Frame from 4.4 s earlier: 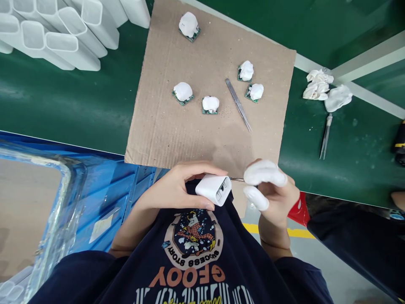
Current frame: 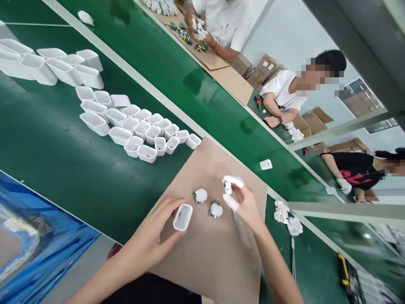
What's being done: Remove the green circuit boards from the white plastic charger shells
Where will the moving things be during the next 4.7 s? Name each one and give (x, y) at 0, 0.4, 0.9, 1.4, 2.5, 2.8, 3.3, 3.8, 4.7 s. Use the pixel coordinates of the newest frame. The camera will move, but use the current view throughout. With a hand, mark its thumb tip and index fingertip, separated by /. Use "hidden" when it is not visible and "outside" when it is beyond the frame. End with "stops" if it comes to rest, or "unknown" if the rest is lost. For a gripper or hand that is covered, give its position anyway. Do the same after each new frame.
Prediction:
white plastic charger shell: (183, 217) (195, 267) (184, 302) (189, 291) (190, 283) (195, 281) (196, 287) (197, 289) outside
green circuit board with white paste: (227, 187) outside outside outside outside outside outside outside outside
left hand: (179, 224)/(189, 201) (203, 292)/(222, 263) outside outside/(233, 300) outside/(232, 284) outside/(233, 284) outside/(234, 287) outside/(236, 283) outside
right hand: (224, 192)/(223, 179) outside/(253, 290) outside outside outside outside/(245, 274) outside/(227, 276) outside outside

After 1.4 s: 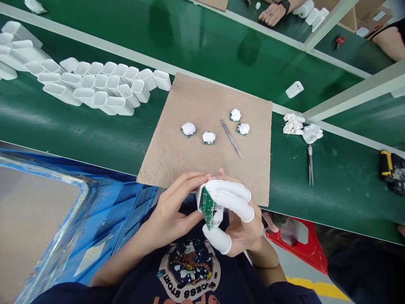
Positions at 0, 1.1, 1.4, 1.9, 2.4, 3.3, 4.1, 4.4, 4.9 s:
white plastic charger shell: (202, 198) (203, 194) (207, 192) (209, 196) (211, 197) (213, 213) (214, 221) stops
green circuit board with white paste: (209, 208) (209, 192) (210, 191) (211, 192) (215, 193) (216, 207) (216, 217) (216, 217) (210, 215)
left hand: (202, 202)/(211, 179) (207, 197)/(214, 173) (204, 195)/(216, 174) (206, 195)/(218, 176) (213, 201)/(219, 173) (213, 221)/(228, 188) (212, 232)/(230, 198) (212, 234)/(230, 201) (207, 213)/(223, 204)
right hand: (209, 220)/(213, 195) (204, 204)/(209, 178) (212, 202)/(223, 163) (205, 198)/(211, 170) (225, 196)/(227, 186) (223, 216)/(217, 210) (230, 216)/(223, 216) (227, 220)/(219, 218) (221, 232)/(218, 225)

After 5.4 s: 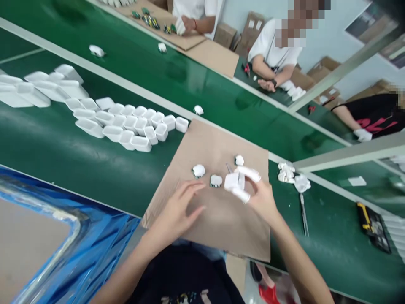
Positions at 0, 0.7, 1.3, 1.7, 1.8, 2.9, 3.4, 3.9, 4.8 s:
white plastic charger shell: (234, 182) (268, 139) stops
white plastic charger shell: (127, 139) (124, 138) (183, 201) (195, 215) (193, 228) (208, 260) (208, 259) (208, 253) (212, 248)
green circuit board with white paste: (199, 110) (210, 116) (212, 174) (223, 226) (225, 232) (223, 278) (221, 275) (216, 261) (217, 250)
left hand: (199, 202)/(205, 185) (129, 146)/(125, 138) (179, 207)/(181, 206) (195, 221)/(201, 203) (206, 232)/(201, 218) (215, 267)/(223, 242) (216, 266)/(226, 241) (215, 262)/(221, 235) (217, 254)/(226, 234)
right hand: (232, 185)/(236, 169) (211, 120)/(209, 114) (227, 180)/(224, 174) (225, 233)/(228, 213) (221, 241)/(226, 219) (211, 290)/(233, 266) (211, 287)/(233, 267) (210, 272)/(226, 253) (218, 256)/(221, 224)

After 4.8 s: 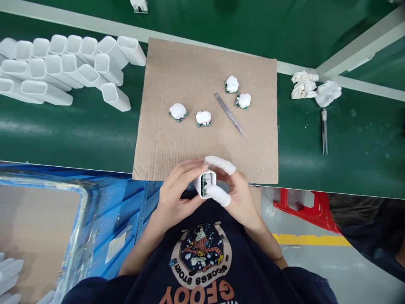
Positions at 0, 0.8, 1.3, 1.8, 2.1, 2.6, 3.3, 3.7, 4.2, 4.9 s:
white plastic charger shell: (206, 184) (209, 197) (219, 149) (257, 45) (281, 45) stops
green circuit board with white paste: (206, 184) (210, 195) hidden hidden hidden hidden hidden hidden hidden hidden
white plastic charger shell: (115, 96) (115, 96) (115, 96) (114, 98) (117, 102) (126, 116) (193, 182) (198, 183) (191, 195) (190, 192)
green circuit board with white paste: (139, 5) (139, 5) (139, 5) (139, 5) (170, 13) (223, 26) (210, 206) (221, 201) (202, 210) (197, 203)
left hand: (209, 188)/(211, 167) (211, 221)/(225, 180) (202, 157)/(199, 127) (116, 106)/(111, 89) (121, 105)/(115, 93) (130, 119)/(123, 110) (195, 188)/(192, 165) (208, 189)/(203, 156) (199, 195)/(197, 173) (194, 191)/(197, 168)
right hand: (206, 189)/(208, 159) (218, 206)/(208, 205) (216, 148)/(208, 136) (248, 34)/(252, 25) (215, 32)/(206, 32) (236, 66)/(233, 52) (221, 214)/(232, 189) (229, 209)/(237, 173) (209, 224)/(208, 200) (201, 219)/(200, 191)

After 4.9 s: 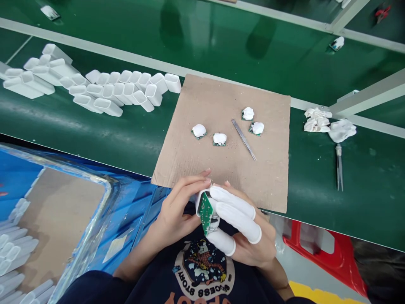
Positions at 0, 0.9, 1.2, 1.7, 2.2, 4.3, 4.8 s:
white plastic charger shell: (202, 203) (197, 198) (206, 192) (205, 188) (201, 189) hidden hidden
green circuit board with white paste: (208, 214) (204, 197) (210, 192) (211, 187) (207, 188) hidden hidden
left hand: (204, 203)/(211, 183) (211, 198)/(212, 178) (210, 188)/(215, 175) (211, 188)/(217, 172) (206, 187)/(211, 170) unknown
right hand: (210, 229)/(216, 202) (197, 223)/(218, 186) (207, 203)/(216, 168) (206, 194)/(209, 169) (229, 194)/(218, 188) unknown

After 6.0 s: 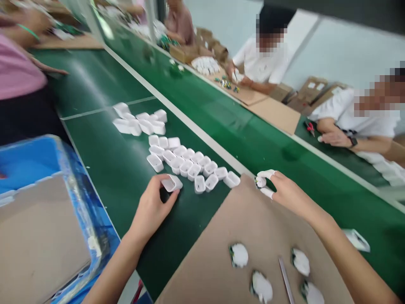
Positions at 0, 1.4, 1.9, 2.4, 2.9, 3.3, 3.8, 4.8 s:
white plastic charger shell: (171, 182) outside hidden hidden hidden outside hidden hidden
green circuit board with white paste: (260, 181) outside outside outside outside outside outside outside
left hand: (177, 187)/(171, 178) outside unknown

